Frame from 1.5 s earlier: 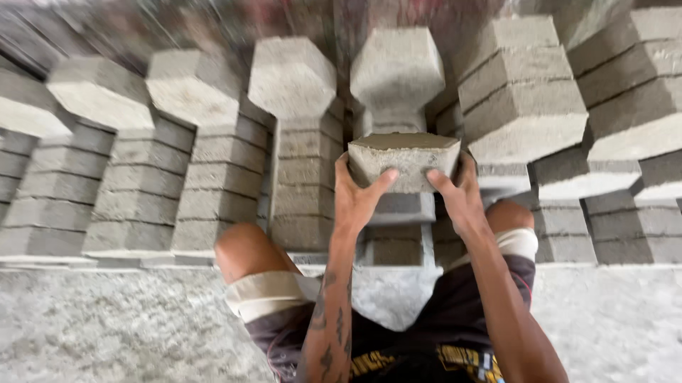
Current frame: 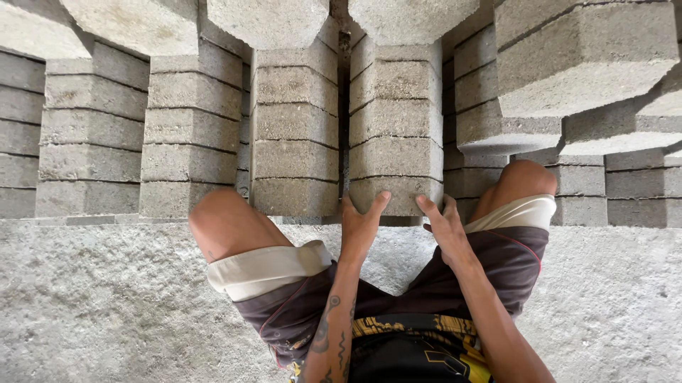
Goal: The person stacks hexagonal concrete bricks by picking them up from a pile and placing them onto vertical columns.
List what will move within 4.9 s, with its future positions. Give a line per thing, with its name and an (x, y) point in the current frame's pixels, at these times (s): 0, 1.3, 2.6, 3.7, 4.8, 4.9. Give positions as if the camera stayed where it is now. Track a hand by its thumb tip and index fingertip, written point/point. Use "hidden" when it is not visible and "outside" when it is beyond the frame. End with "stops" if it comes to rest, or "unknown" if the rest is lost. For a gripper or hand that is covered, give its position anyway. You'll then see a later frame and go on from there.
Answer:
gray hexagonal concrete brick: (395, 197) (393, 197) (418, 198) stops
gray hexagonal concrete brick: (586, 62) (586, 62) (593, 54) (612, 55) (590, 176) (575, 191)
left hand: (392, 195)/(351, 194) (395, 195)/(353, 184) (616, 35)/(498, 68) (630, 26)/(501, 63) (616, 187)/(505, 140) (605, 200)/(495, 161)
right hand: (417, 194)/(440, 198) (457, 183)/(450, 180) (675, 36)/(634, 64) outside/(662, 64) (647, 187)/(654, 144) (622, 194)/(628, 170)

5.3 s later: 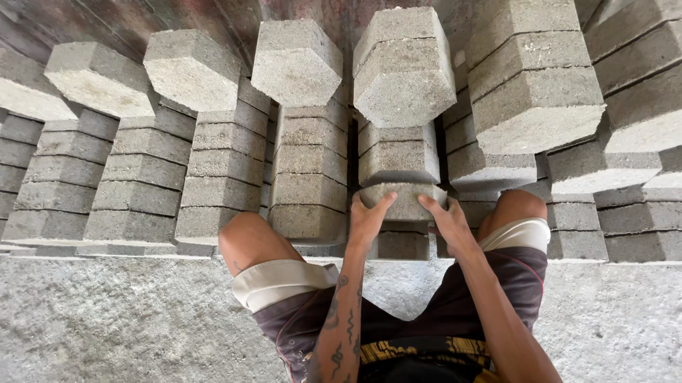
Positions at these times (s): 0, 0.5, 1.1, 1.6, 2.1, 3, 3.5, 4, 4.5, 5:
gray hexagonal concrete brick: (404, 84) (404, 84) (404, 84) (404, 84) (403, 76) (409, 105) (412, 187) (408, 245) (402, 224) (404, 224)
left hand: (399, 192)/(359, 195) (388, 181)/(355, 193) (390, 178)/(364, 188) (391, 169)/(356, 173) (391, 49)/(349, 78) (406, 94)/(356, 100) (412, 201)/(347, 172) (411, 243)/(364, 241) (396, 211)/(360, 219) (396, 208)/(363, 217)
right hand: (419, 193)/(444, 200) (414, 185)/(440, 198) (419, 180)/(442, 192) (420, 170)/(456, 174) (435, 51)/(467, 70) (429, 97)/(465, 98) (438, 202)/(471, 167) (429, 241)/(452, 239) (414, 212)/(440, 221) (419, 215)/(446, 222)

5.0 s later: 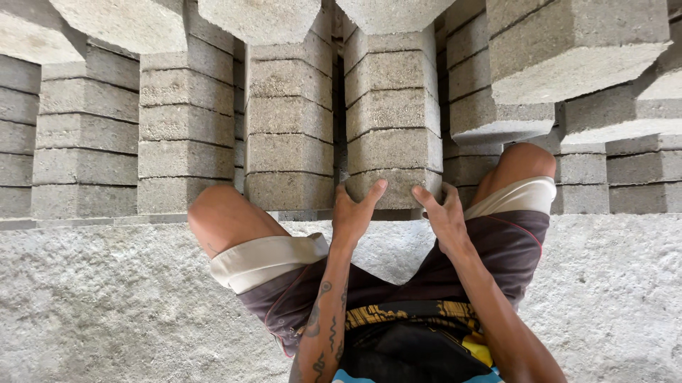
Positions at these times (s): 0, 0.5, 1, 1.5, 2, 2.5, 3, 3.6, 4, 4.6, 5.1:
gray hexagonal concrete brick: (394, 189) (395, 187) (395, 190) (393, 189) (392, 184) (410, 189) stops
gray hexagonal concrete brick: (578, 51) (578, 51) (578, 51) (578, 51) (578, 51) (578, 51) (578, 51) (582, 43) (572, 42) (577, 94) (591, 142)
left hand: (387, 179)/(349, 184) (388, 179)/(349, 183) (389, 178)/(349, 183) (384, 177)/(345, 179) (402, 181)/(376, 160) (444, 155)/(418, 140) (448, 155)/(421, 132) (610, 6)/(491, 40) outside/(483, 43) (610, 76)/(481, 78) (613, 154)/(494, 117)
right hand: (412, 184)/(440, 186) (414, 182)/(439, 184) (473, 182)/(448, 179) (453, 180)/(444, 180) (424, 179)/(442, 171) (513, 174)/(499, 170) (566, 136)/(548, 133) (650, 19)/(646, 33) (651, 7)/(641, 32) (625, 87)/(644, 75) (640, 167)/(652, 108)

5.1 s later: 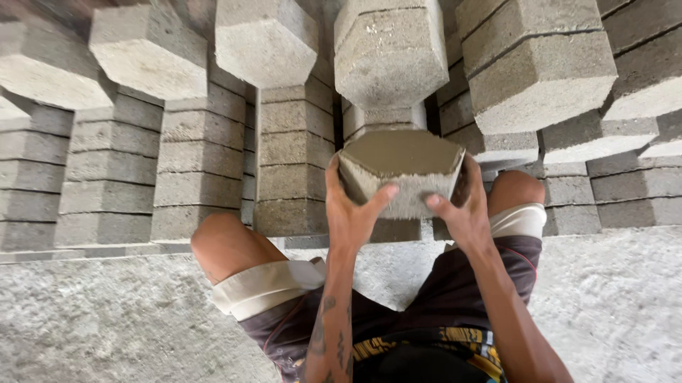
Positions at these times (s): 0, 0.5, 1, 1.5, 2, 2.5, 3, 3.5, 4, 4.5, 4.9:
gray hexagonal concrete brick: (401, 174) (387, 198) (388, 185) (386, 178) (391, 184) stops
gray hexagonal brick with white specks: (390, 60) (390, 60) (390, 60) (390, 60) (390, 60) (390, 60) (390, 60) (390, 64) (397, 98) (406, 172) (407, 260)
left hand: (398, 184)/(337, 156) (380, 187)/(339, 193) (377, 167)/(346, 182) (378, 161)/(347, 179) (379, 165)/(347, 182) (378, 164)/(347, 178) (367, 133)/(347, 129) (378, 36)/(334, 63) (388, 85)/(333, 89) (413, 194)/(335, 156) (409, 255)/(342, 240)
right hand: (420, 194)/(459, 145) (403, 194)/(434, 192) (405, 174)/(433, 182) (408, 169)/(432, 176) (454, 180)/(440, 176) (443, 178)/(435, 179) (441, 127)/(447, 121) (419, 25)/(449, 48) (420, 88)/(458, 82) (433, 185)/(474, 157) (432, 251)/(455, 235)

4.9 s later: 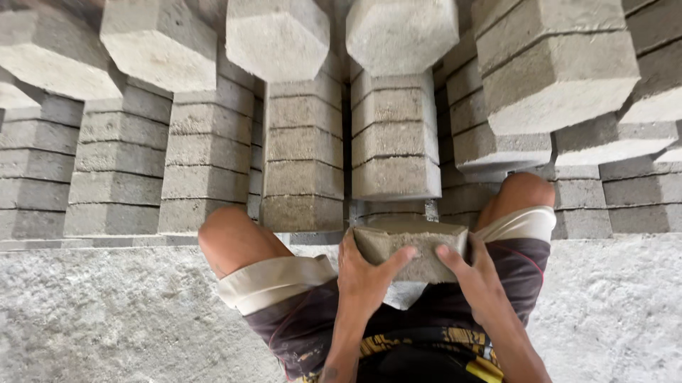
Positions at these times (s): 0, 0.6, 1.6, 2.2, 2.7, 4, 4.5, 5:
gray hexagonal brick with white specks: (410, 251) (396, 213) (396, 217) (396, 215) (394, 214) (398, 215) (379, 213) (378, 219)
left hand: (413, 246)/(346, 230) (392, 198)/(349, 197) (388, 200)/(349, 198) (389, 199)/(349, 195) (389, 195)/(348, 195) (390, 199)/(352, 199) (424, 190)/(415, 164) (412, 200)/(410, 180)
right hand: (437, 242)/(460, 227) (407, 198)/(437, 209) (408, 199)/(436, 210) (406, 198)/(435, 209) (414, 196)/(437, 207) (453, 205)/(450, 202) (454, 195)/(447, 193) (437, 209)/(435, 203)

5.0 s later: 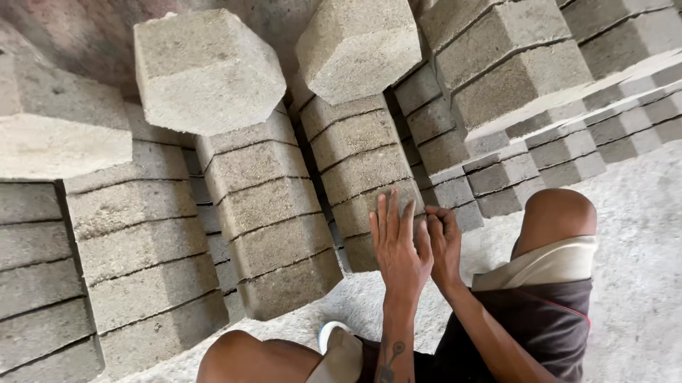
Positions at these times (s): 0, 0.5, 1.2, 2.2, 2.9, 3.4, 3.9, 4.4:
gray hexagonal brick with white specks: (382, 247) (406, 232) stops
gray hexagonal concrete brick: (522, 87) (522, 87) (522, 77) (532, 134) (511, 191) (469, 175) (464, 170) (471, 172)
left hand: (421, 222)/(412, 201) (403, 208)/(397, 196) (561, 66)/(458, 94) (574, 152)/(473, 140) (553, 193)/(467, 195) (490, 168)/(433, 185) (490, 163)/(435, 180) (495, 162)/(437, 180)
right hand: (431, 218)/(424, 211) (433, 216)/(426, 210) (606, 68)/(572, 75) (614, 137)/(578, 102) (569, 180)/(554, 164) (515, 157)/(504, 162) (501, 156)/(497, 160) (507, 157)/(501, 162)

